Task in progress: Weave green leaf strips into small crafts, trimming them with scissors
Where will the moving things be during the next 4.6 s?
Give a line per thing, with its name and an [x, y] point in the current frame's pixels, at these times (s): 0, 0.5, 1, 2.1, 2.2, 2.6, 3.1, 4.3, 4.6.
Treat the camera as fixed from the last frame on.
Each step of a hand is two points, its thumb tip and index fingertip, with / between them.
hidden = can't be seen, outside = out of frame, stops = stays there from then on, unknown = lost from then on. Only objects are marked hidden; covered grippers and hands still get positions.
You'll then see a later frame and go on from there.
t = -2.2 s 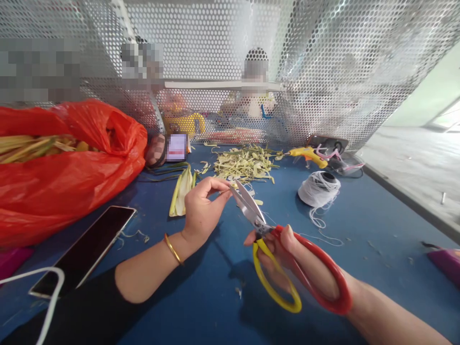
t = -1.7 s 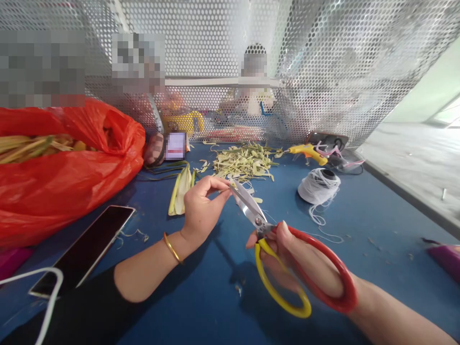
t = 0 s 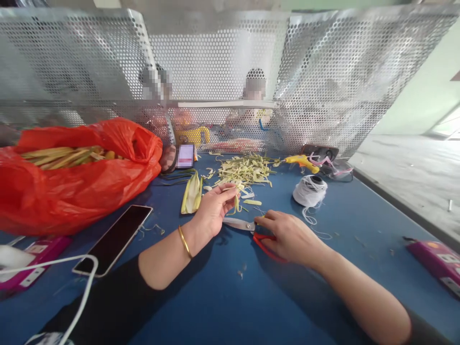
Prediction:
red and yellow handled scissors: [257, 231] [258, 242] stops
small woven leaf craft: [238, 193] [243, 202] [247, 208] [245, 212] [246, 211] [245, 214] [244, 212] [245, 207] [245, 205]
left hand: [239, 190]/[233, 186] [247, 203]/[238, 200] [249, 206]/[243, 206] [251, 210]/[245, 210] [252, 210]/[246, 208] [249, 209]/[247, 213] [245, 205]/[243, 210] [240, 200]/[237, 206] [247, 205]/[245, 205]
right hand: [263, 237]/[256, 229] [244, 196]/[246, 203] [247, 203]/[250, 210] [248, 209]/[255, 215] [248, 208]/[255, 214] [248, 212]/[251, 216] [248, 210]/[251, 217] [251, 203]/[254, 209] [253, 199]/[252, 204]

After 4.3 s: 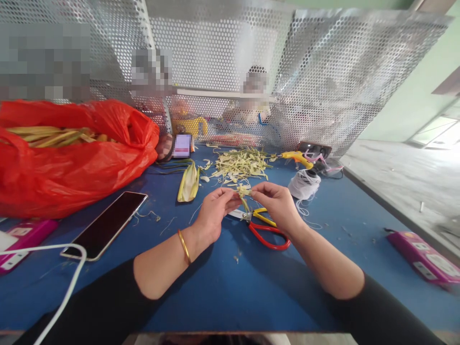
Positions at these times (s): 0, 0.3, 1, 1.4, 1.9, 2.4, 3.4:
left hand: [239, 188]/[235, 194] [246, 192]/[243, 194] [245, 190]/[236, 193] [246, 191]/[241, 191] [245, 189]/[241, 194] [249, 202]/[241, 200] [251, 207]/[250, 207]
right hand: [250, 191]/[252, 197] [252, 187]/[251, 192] [243, 203]/[245, 210] [245, 199]/[245, 206] [243, 200]/[245, 209] [250, 193]/[252, 203] [245, 195]/[246, 198]

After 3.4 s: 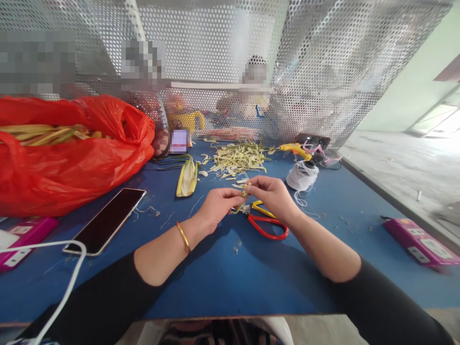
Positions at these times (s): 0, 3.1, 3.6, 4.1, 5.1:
wide pale green husk leaf: [187, 178] [187, 178] [187, 178] [197, 172] [215, 161]
thin dark green leaf strips: [172, 160] [172, 160] [172, 160] [172, 160] [210, 132]
right hand: [243, 187]/[244, 190] [240, 192]/[239, 190] [238, 198]/[236, 194] [239, 201]/[236, 194] [239, 188]/[238, 192]

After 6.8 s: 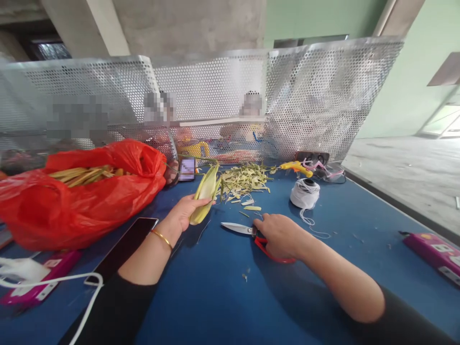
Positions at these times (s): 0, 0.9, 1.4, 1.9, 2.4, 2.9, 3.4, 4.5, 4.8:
red and yellow handled scissors: [257, 236] [254, 210] [254, 211] [253, 211] [256, 210] [257, 210] [256, 210] [255, 211] [259, 206]
wide pale green husk leaf: [206, 194] [209, 195] [213, 195] [215, 197] [222, 202] [222, 200] [218, 201] [224, 206] [226, 199]
thin dark green leaf strips: [208, 218] [223, 193] [226, 192] [228, 193] [236, 191] [236, 187] [214, 178] [215, 206] [226, 207]
left hand: [214, 201]/[212, 198] [218, 204]/[215, 200] [221, 205]/[218, 200] [225, 206]/[220, 201] [231, 213]/[224, 206] [228, 212]/[222, 206] [218, 201]/[218, 205] [221, 204]/[221, 211] [221, 203]/[217, 210]
right hand: [268, 241]/[258, 231] [247, 210]/[245, 213] [255, 191]/[244, 212] [256, 190]/[245, 213] [254, 192]/[248, 212] [253, 194]/[248, 208] [264, 185]/[239, 208] [262, 187]/[240, 209] [268, 185]/[245, 201]

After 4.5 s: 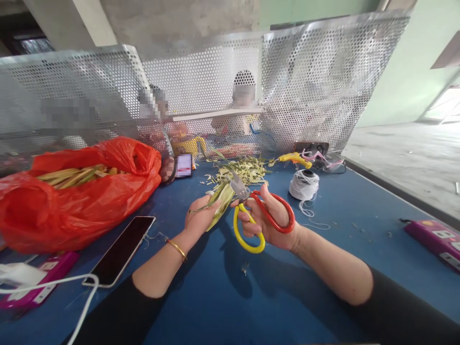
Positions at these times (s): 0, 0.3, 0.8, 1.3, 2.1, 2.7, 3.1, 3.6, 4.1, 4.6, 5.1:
red and yellow handled scissors: [252, 205] [256, 200] [256, 199] [261, 201] [264, 200] [258, 207] [251, 242] [232, 247] [257, 201] [267, 195] [255, 208]
wide pale green husk leaf: [221, 201] [223, 194] [227, 197] [213, 190] [219, 198] [204, 189] [188, 181] [181, 175] [188, 177] [204, 186] [226, 195]
thin dark green leaf strips: [212, 201] [223, 202] [226, 220] [219, 212] [229, 214] [222, 214] [222, 214] hidden hidden hidden hidden
left hand: [218, 200]/[218, 206] [218, 198]/[215, 205] [221, 201]/[217, 207] [209, 193]/[208, 202] [216, 198]/[214, 206] [202, 193]/[203, 196] [188, 184]/[189, 184] [182, 180]/[183, 181] [188, 183]/[189, 184] [208, 189]/[207, 189] [228, 199]/[227, 197]
right hand: [259, 180]/[237, 204] [265, 178]/[242, 195] [261, 177]/[250, 197] [244, 205]/[252, 197] [247, 199]/[255, 203] [260, 209]/[260, 204] [253, 253]/[248, 243] [239, 260]/[225, 241] [255, 204]/[252, 196] [269, 200]/[265, 191] [245, 199]/[243, 200]

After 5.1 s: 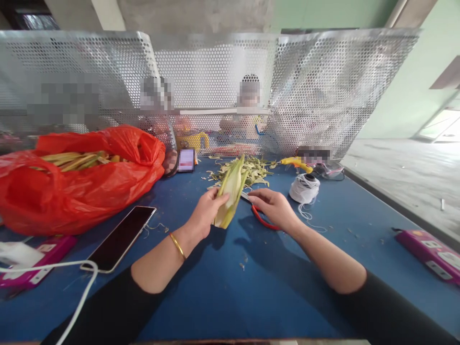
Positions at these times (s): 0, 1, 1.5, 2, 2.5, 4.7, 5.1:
red and yellow handled scissors: [257, 207] [275, 208] stops
wide pale green husk leaf: [230, 192] [237, 209] [236, 198] [235, 198] [206, 190] hidden [235, 210]
narrow pale green husk strip: hidden hidden hidden hidden [262, 191] [324, 200] [324, 200]
left hand: [232, 195]/[230, 193] [239, 209]/[245, 213] [241, 204]/[234, 203] [237, 199]/[230, 196] [208, 191]/[207, 187] unknown
right hand: [248, 197]/[245, 199] [242, 206]/[246, 211] [239, 210]/[245, 208] [251, 207]/[250, 214] [260, 197]/[255, 195] [311, 167]/[312, 171] [242, 208]/[244, 203]

